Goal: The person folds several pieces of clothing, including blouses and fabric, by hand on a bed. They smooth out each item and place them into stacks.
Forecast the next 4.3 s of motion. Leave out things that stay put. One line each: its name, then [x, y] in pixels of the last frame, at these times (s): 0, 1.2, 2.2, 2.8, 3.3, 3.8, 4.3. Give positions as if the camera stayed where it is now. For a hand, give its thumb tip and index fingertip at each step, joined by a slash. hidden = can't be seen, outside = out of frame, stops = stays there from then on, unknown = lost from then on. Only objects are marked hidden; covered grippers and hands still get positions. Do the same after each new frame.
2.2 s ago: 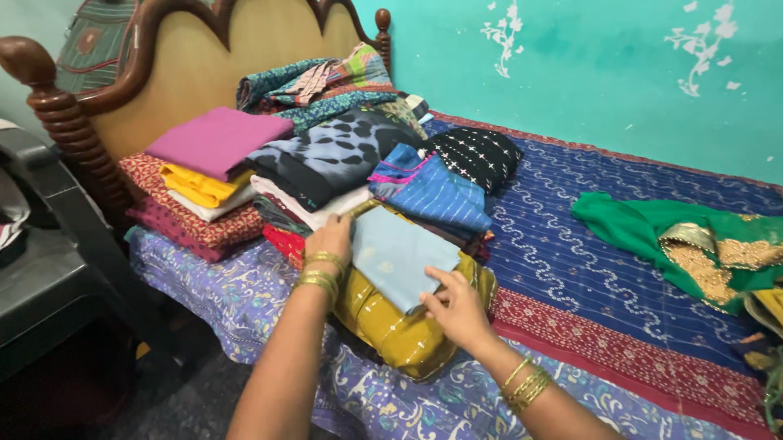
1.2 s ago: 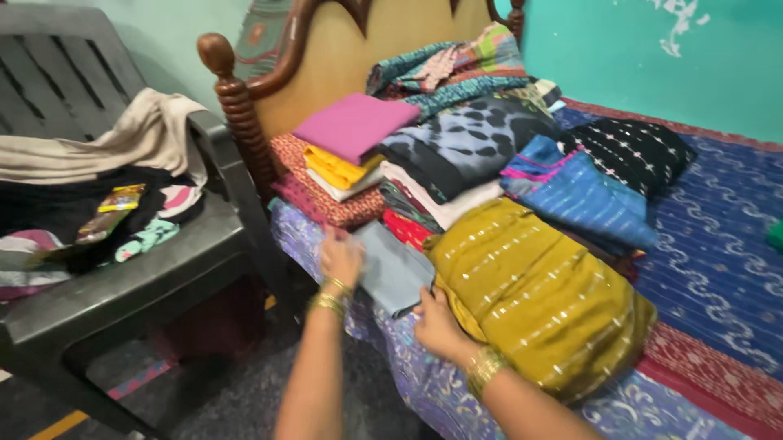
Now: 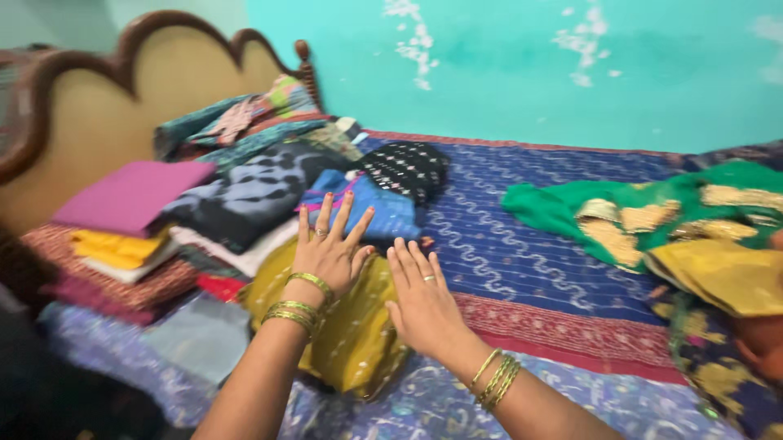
yellow blouse with blue motif: [722, 276] [739, 267] [666, 287] [595, 255] [591, 288] stops
left hand: [370, 249]/[371, 208] [643, 303]/[643, 271] [599, 298]/[563, 248] [514, 232]/[517, 231] [491, 217]/[495, 212] [506, 208]/[522, 202] [550, 232]/[562, 230]
right hand: [387, 305]/[393, 249] [763, 308]/[769, 283] [719, 324]/[714, 299] [679, 287]/[722, 283] [749, 273]/[762, 254] [725, 273]/[771, 226] [657, 289]/[662, 311]

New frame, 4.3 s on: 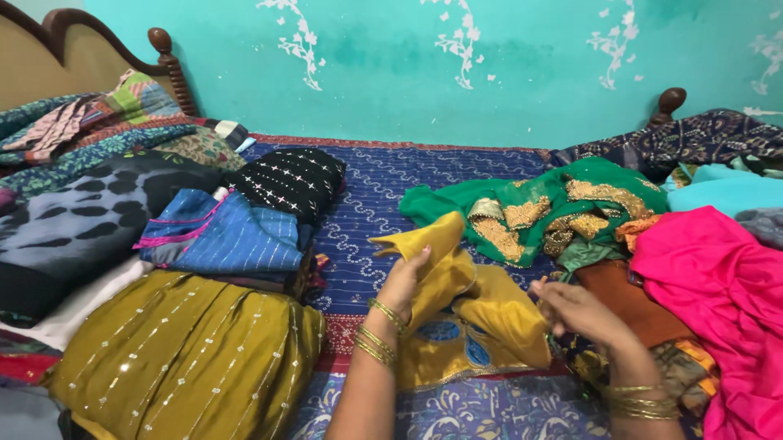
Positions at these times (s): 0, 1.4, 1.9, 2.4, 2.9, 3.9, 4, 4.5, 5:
yellow blouse with blue motif: [465, 312] [455, 275] [465, 289] [501, 302] [519, 321] [514, 237] [508, 191] [469, 319] [476, 351]
left hand: [428, 246]/[442, 241] [451, 250]/[493, 247] [486, 282]/[486, 262] [500, 284]/[476, 250] [467, 282]/[474, 277] [433, 169]/[433, 160] [425, 186]/[424, 174] [422, 335]/[424, 324] [405, 384]/[436, 374]
right hand: [533, 289]/[539, 308] [461, 307]/[465, 260] [491, 318]/[501, 248] [530, 273]/[533, 236] [572, 256]/[564, 232] [567, 233]/[582, 203] [565, 231]/[582, 208] [510, 347]/[519, 324] [528, 389]/[502, 370]

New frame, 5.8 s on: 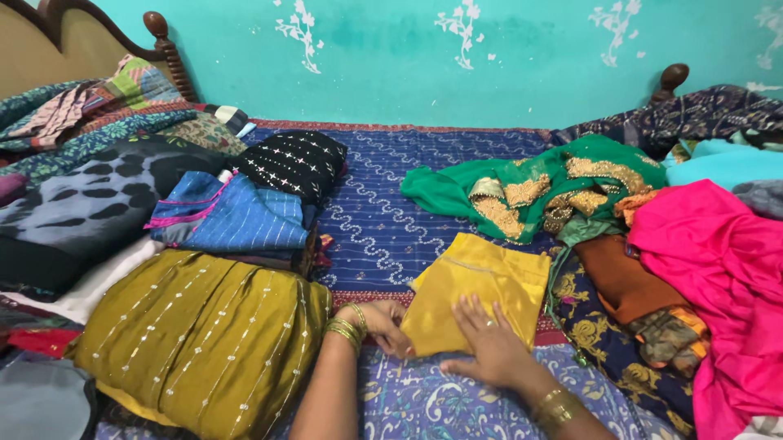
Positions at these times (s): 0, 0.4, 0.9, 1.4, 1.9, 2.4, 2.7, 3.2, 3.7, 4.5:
yellow blouse with blue motif: [475, 296] [489, 274] [472, 270] [465, 294] [441, 293] [290, 156] [236, 208] [246, 214] [228, 217] [228, 217]
left hand: [407, 350]/[414, 342] [409, 267]/[419, 252] [455, 302]/[449, 282] [450, 290]/[431, 278] [414, 285]/[406, 271] [227, 157]/[164, 155] [188, 211]/[152, 185] [203, 214]/[185, 203] [309, 203]/[299, 167] [532, 280]/[534, 246]
right hand: [441, 360]/[452, 292] [474, 305]/[473, 290] [469, 286]/[482, 259] [449, 321]/[457, 296] [433, 312]/[459, 282] [279, 191]/[305, 148] [228, 226]/[230, 199] [243, 244]/[235, 219] [339, 242]/[340, 208] [542, 283]/[554, 253]

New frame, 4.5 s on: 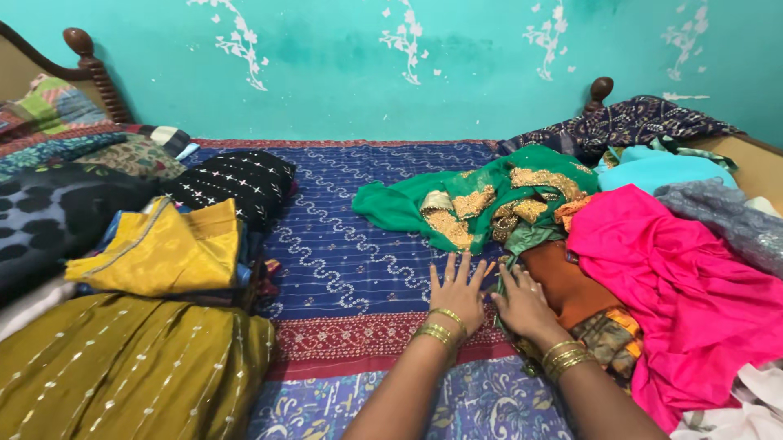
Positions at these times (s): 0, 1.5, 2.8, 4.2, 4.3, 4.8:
sage green blouse: [529, 240] [456, 257] [418, 294] [420, 293] [433, 293] [466, 276]
left hand: [482, 295]/[482, 260] [440, 260]/[436, 235] [408, 267]/[392, 248] [469, 272]/[470, 254] [466, 280]/[452, 249] [348, 254]/[342, 238]
right hand: [494, 296]/[504, 264] [437, 249]/[436, 235] [483, 263]/[477, 242] [483, 270]/[482, 248] [498, 257]/[497, 241] [574, 239]/[568, 235]

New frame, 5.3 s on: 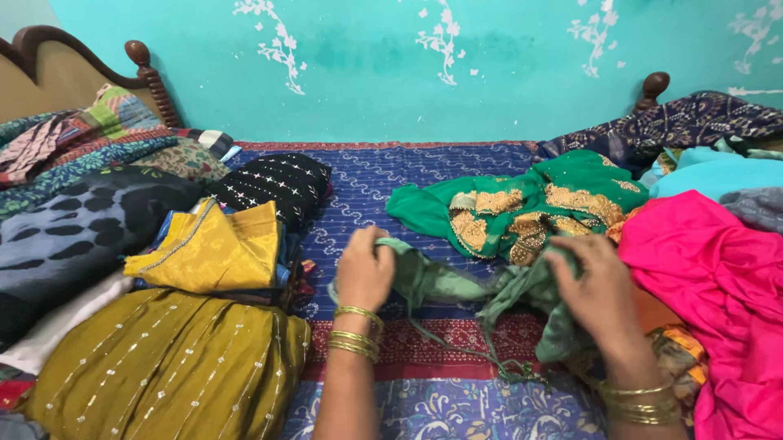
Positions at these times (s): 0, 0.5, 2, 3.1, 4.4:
sage green blouse: [477, 291] [461, 314] [492, 290] [516, 309] [542, 134]
left hand: [382, 242]/[384, 239] [473, 274]/[464, 266] [422, 145]/[403, 135] [539, 195]/[514, 149] [479, 154]/[477, 135]
right hand: [550, 254]/[552, 238] [485, 314]/[489, 302] [701, 154]/[625, 116] [581, 220]/[537, 154] [628, 151]/[600, 115]

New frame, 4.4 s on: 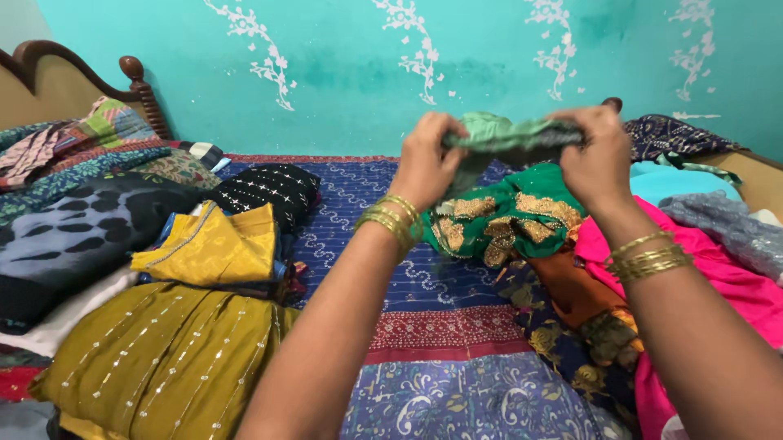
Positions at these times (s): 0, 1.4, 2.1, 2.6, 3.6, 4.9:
sage green blouse: [508, 137] [463, 306] [462, 303] [466, 310] [473, 309] [463, 307]
left hand: [459, 152]/[457, 137] [489, 389]/[490, 306] [469, 382]/[490, 320] [469, 335]/[465, 343] [440, 271]/[437, 248] [422, 260]/[426, 232]
right hand: [574, 151]/[552, 123] [482, 278]/[476, 255] [497, 319]/[513, 310] [507, 287]/[506, 284] [502, 295]/[501, 265] [484, 283]/[479, 250]

